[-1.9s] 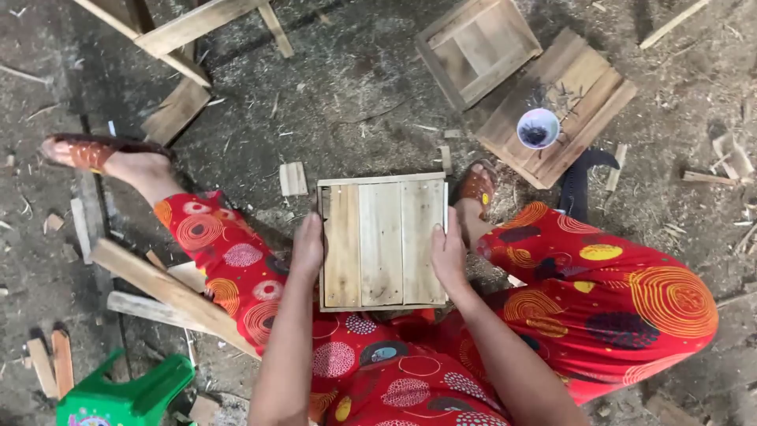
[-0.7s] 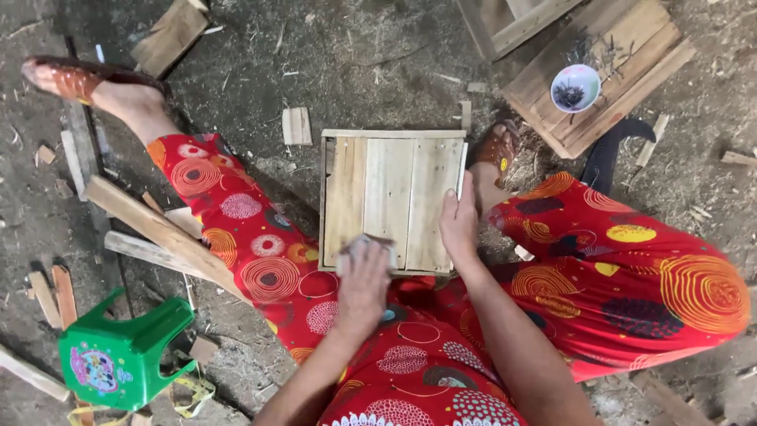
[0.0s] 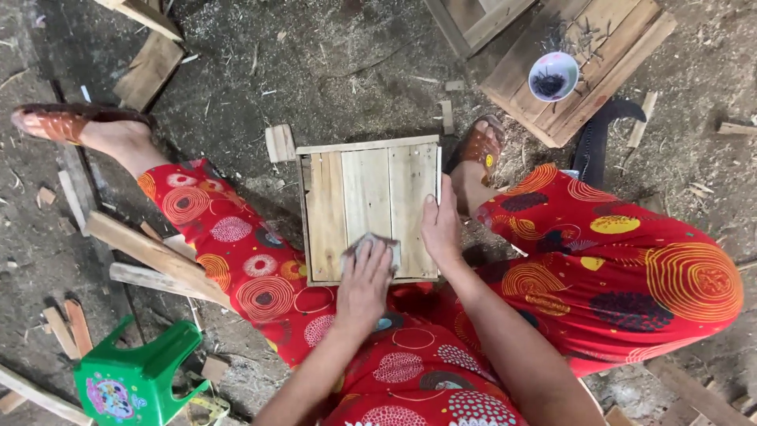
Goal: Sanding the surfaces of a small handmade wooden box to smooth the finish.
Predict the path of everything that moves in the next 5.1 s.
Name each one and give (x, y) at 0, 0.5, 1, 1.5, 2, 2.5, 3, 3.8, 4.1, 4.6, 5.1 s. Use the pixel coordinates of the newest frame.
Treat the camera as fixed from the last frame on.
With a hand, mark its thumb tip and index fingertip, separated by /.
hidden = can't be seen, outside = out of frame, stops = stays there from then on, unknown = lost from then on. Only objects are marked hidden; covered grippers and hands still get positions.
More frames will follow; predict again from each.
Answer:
piece of sandpaper: (373, 251) (395, 214) (406, 195) (415, 200) (420, 244) (349, 250) (328, 264) (306, 265) (300, 229) (294, 221) (289, 168)
left hand: (391, 274)/(389, 248) (412, 240)/(413, 212) (421, 223)/(426, 196) (434, 228)/(435, 201) (437, 274)/(443, 251) (369, 271)/(366, 246) (319, 283)/(319, 258) (318, 288)/(314, 263) (291, 237)/(293, 216) (287, 228)/(300, 216) (281, 174)/(290, 171)
right hand: (426, 197)/(440, 171) (436, 198)/(442, 175) (444, 198)/(442, 176) (459, 198)/(447, 177) (433, 189)/(432, 174) (421, 177)/(437, 157) stops

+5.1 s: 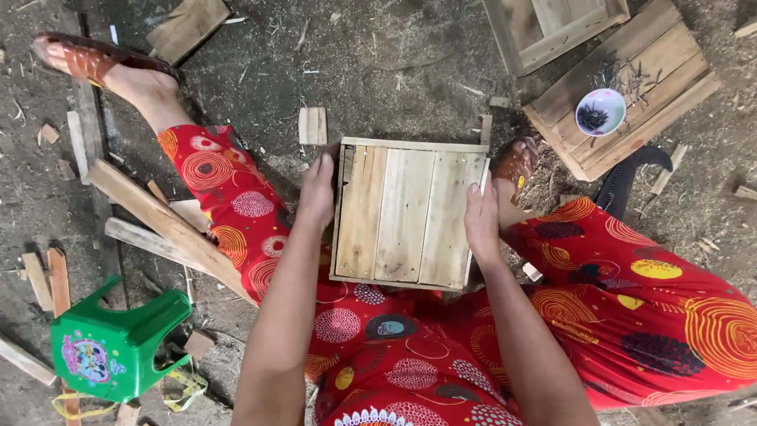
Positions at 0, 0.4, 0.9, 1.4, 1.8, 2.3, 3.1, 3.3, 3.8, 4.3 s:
small wooden slatted box: (408, 214) (407, 217) (406, 217) (411, 213) (412, 213) (401, 178) (401, 160) (405, 158) (420, 197) (412, 188)
piece of sandpaper: (332, 154) (337, 170) (343, 192) (355, 156) (323, 156) (285, 155) (324, 202) (334, 214) (338, 221) (341, 227)
left hand: (325, 159)/(331, 157) (333, 238)/(338, 227) (342, 205)/(342, 176) (351, 166)/(352, 134) (327, 270)/(328, 245) (276, 158)/(277, 150) (317, 151)/(319, 127) (339, 233)/(331, 206) (338, 220)/(338, 193) (366, 238)/(363, 214)
right hand: (473, 182)/(483, 165) (473, 187)/(484, 168) (469, 186)/(481, 167) (476, 187)/(488, 169) (478, 188)/(488, 174) (432, 275)/(432, 261) (467, 133)/(471, 119) (459, 132)/(467, 115) (478, 193)/(501, 171) (453, 195)/(463, 163)

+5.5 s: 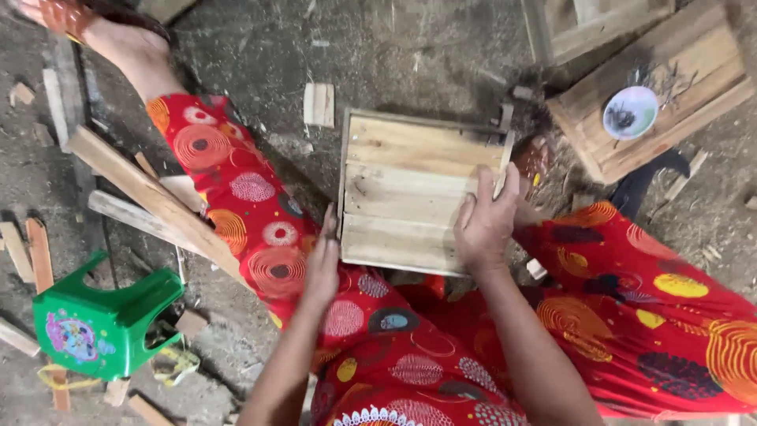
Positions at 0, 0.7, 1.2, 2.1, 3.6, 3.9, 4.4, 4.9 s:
small wooden slatted box: (423, 192) (423, 183) (417, 189) (420, 185) (412, 185) (409, 184) (407, 187) (413, 183)
piece of sandpaper: hidden hidden (365, 231) (378, 100) (376, 156) (455, 209) (375, 191) (400, 189)
left hand: (334, 235)/(337, 208) (329, 244)/(328, 217) (393, 249)/(386, 223) (393, 119)/(393, 86) (389, 181)/(387, 148) (473, 243)/(478, 209) (392, 218)/(383, 185) (415, 219)/(418, 188)
right hand: (469, 194)/(478, 161) (471, 188)/(485, 159) (471, 191)/(487, 162) (497, 189)/(504, 158) (508, 184)/(501, 157) (514, 188)/(508, 159) (506, 186)/(500, 159) (514, 179)/(502, 154)

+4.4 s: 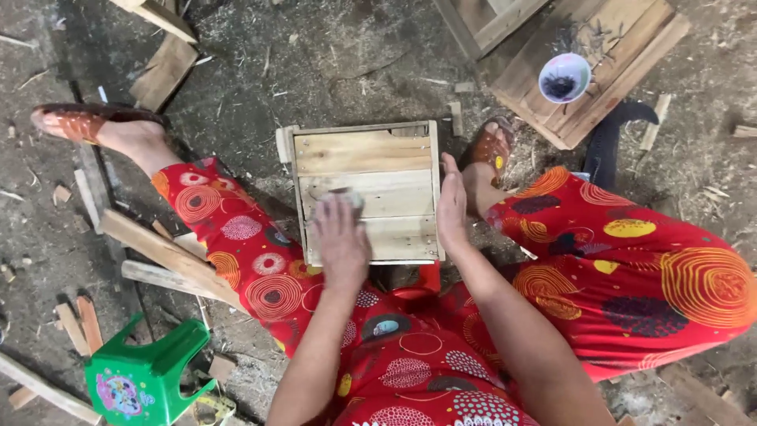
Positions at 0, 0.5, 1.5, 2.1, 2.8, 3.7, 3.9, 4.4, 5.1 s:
piece of sandpaper: (341, 204) (361, 198) (340, 217) (333, 163) (348, 137) (404, 243) (418, 200) (375, 268) (355, 244)
left hand: (361, 225)/(347, 197) (382, 221)/(377, 193) (359, 236)/(352, 212) (352, 194)/(343, 161) (369, 153)/(372, 130) (423, 270)/(429, 244) (434, 223)/(438, 194) (389, 292)/(399, 273) (373, 254)/(375, 231)
right hand: (452, 175)/(445, 153) (455, 168)/(446, 148) (429, 177)/(439, 147) (420, 173)/(431, 144) (425, 175)/(429, 145) (446, 166)/(439, 139) (450, 157)/(441, 134) (419, 171)/(430, 134) (410, 178)/(423, 139)

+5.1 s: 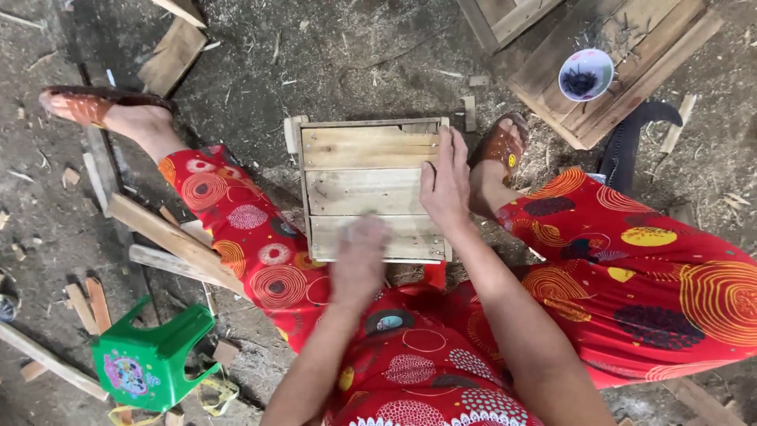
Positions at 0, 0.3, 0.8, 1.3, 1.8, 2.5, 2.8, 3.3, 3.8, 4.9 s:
small wooden slatted box: (375, 191) (382, 191) (382, 190) (393, 172) (398, 182) (398, 171) (396, 166) (387, 170) (392, 170) (401, 171)
piece of sandpaper: (365, 233) (319, 225) (329, 221) (246, 155) (273, 168) (307, 184) (317, 190) (317, 182) (297, 170) (305, 146)
left hand: (383, 244)/(386, 221) (347, 239)/(342, 211) (309, 220)/(311, 219) (258, 168)/(244, 145) (342, 240)/(337, 212) (318, 220)/(329, 209) (312, 187)/(309, 191) (318, 183)/(323, 195) (307, 176)/(306, 176) (309, 163)/(309, 148)
right hand: (425, 167)/(441, 127) (430, 165)/(449, 125) (445, 161)/(459, 147) (436, 247)/(429, 236) (411, 141)/(416, 106) (412, 133)/(422, 99) (412, 128)/(422, 94) (409, 131)/(414, 99) (409, 133)/(415, 99) (413, 133)/(424, 101)

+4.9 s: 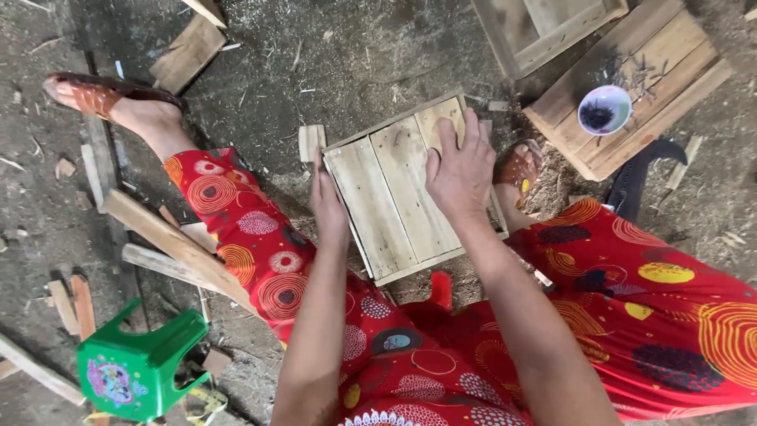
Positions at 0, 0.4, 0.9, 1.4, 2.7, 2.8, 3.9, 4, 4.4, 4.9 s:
small wooden slatted box: (414, 187) (416, 183) (417, 199) (405, 210) (409, 216) (408, 216) (411, 212) (412, 211) (418, 212) (439, 216)
piece of sandpaper: (319, 156) hidden hidden hidden hidden hidden hidden hidden hidden (360, 153)
left hand: (322, 174)/(322, 158) (351, 234)/(345, 213) (345, 223)/(338, 204) (335, 217)/(334, 199) (336, 246)/(344, 235) (342, 289)/(341, 273) (328, 183)/(336, 176) (336, 167)/(346, 162) (346, 275)/(359, 267) (359, 166)/(365, 156)
right hand: (429, 150)/(442, 119) (433, 146)/(446, 118) (437, 175)/(454, 142) (440, 181)/(450, 155) (434, 181)/(448, 147) (434, 180)/(449, 148) (433, 175)/(447, 147) (435, 174)/(449, 146) (446, 177)/(458, 148) (469, 181)/(478, 153)

